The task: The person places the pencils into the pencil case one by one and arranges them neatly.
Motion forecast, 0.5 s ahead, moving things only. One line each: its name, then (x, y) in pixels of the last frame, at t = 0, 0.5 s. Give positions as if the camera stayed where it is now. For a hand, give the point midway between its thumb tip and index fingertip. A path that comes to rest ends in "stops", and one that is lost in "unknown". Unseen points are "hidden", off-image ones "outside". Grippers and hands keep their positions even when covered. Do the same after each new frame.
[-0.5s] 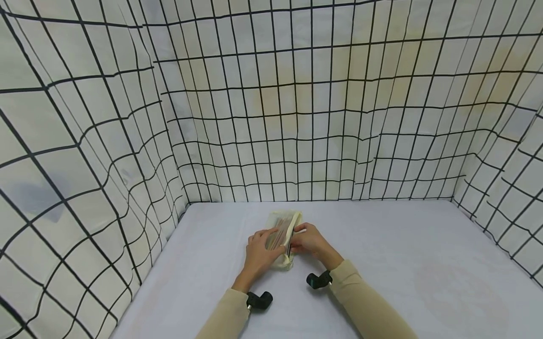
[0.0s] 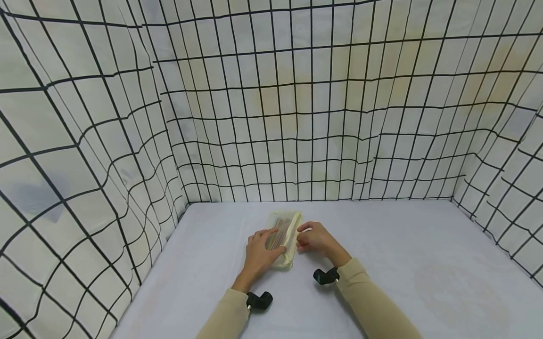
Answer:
right hand: (287, 234) (299, 225)

